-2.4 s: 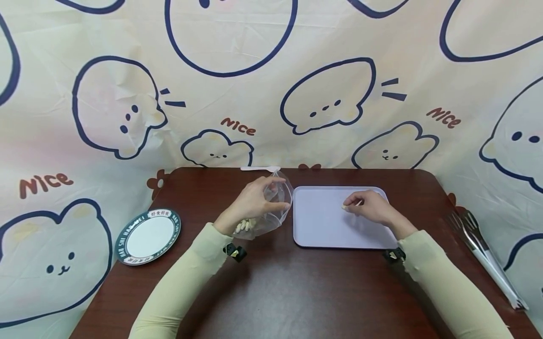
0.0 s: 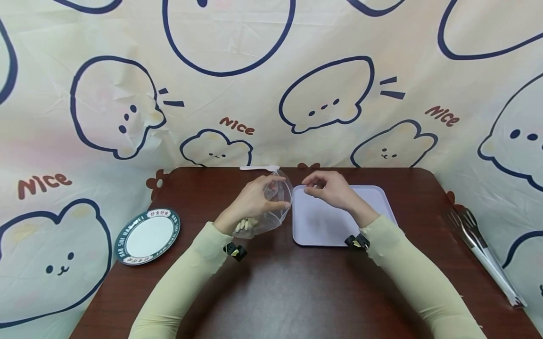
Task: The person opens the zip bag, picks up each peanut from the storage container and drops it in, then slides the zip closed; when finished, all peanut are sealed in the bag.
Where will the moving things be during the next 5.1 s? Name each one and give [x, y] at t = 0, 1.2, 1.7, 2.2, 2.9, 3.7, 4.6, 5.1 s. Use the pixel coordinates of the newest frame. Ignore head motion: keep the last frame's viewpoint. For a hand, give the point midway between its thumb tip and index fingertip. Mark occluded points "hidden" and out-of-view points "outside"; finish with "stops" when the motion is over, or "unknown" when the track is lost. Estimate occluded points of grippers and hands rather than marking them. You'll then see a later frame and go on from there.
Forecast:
peanut in shell: hidden [350, 197] [348, 201] [347, 201] [335, 191] [306, 189] hidden hidden
right hand: [298, 188] [345, 194] [344, 200] [341, 201] [330, 192] [301, 190] [284, 194] [289, 193]

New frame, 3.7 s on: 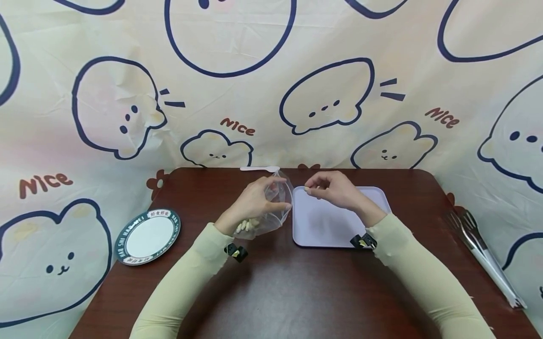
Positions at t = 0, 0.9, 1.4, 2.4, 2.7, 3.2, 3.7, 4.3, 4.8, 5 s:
clear plastic zip bag: [265, 211] [265, 211] [266, 210] [268, 205] [269, 207] [272, 206] [273, 205] stops
left hand: [283, 193] [283, 195] [280, 187] [263, 170] [255, 163] [241, 165] [244, 171] [237, 164] stops
right hand: [301, 190] [284, 195] [289, 194] [287, 208] [290, 196] [295, 189] [299, 184] [304, 175] [302, 175] [300, 176]

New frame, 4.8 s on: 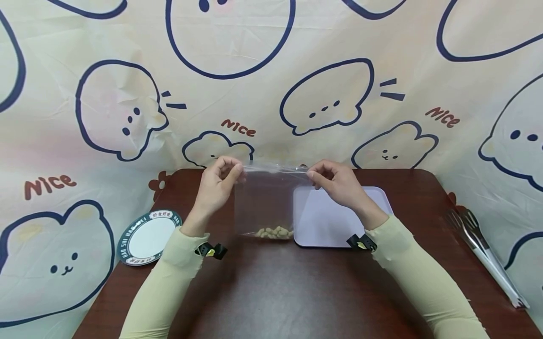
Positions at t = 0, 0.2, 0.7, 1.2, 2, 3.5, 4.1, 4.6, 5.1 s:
left hand: [237, 167] [237, 164] [250, 158] [283, 170] [280, 176] [283, 180] [280, 180] [271, 179] [262, 179]
right hand: [302, 175] [300, 176] [299, 177] [297, 177] [296, 176] [291, 179] stops

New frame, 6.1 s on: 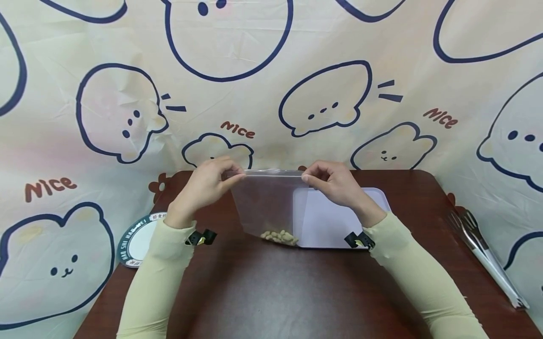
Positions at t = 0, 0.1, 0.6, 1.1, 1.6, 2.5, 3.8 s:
clear plastic zip bag: [270, 206] [269, 206] [266, 205] [260, 211] [260, 217] [260, 216] [263, 222]
left hand: [238, 178] [236, 178] [226, 178] [214, 189] [223, 180] [234, 183] [253, 224]
right hand: [297, 179] [297, 179] [297, 180] [293, 188] [289, 189] [285, 210] [278, 244]

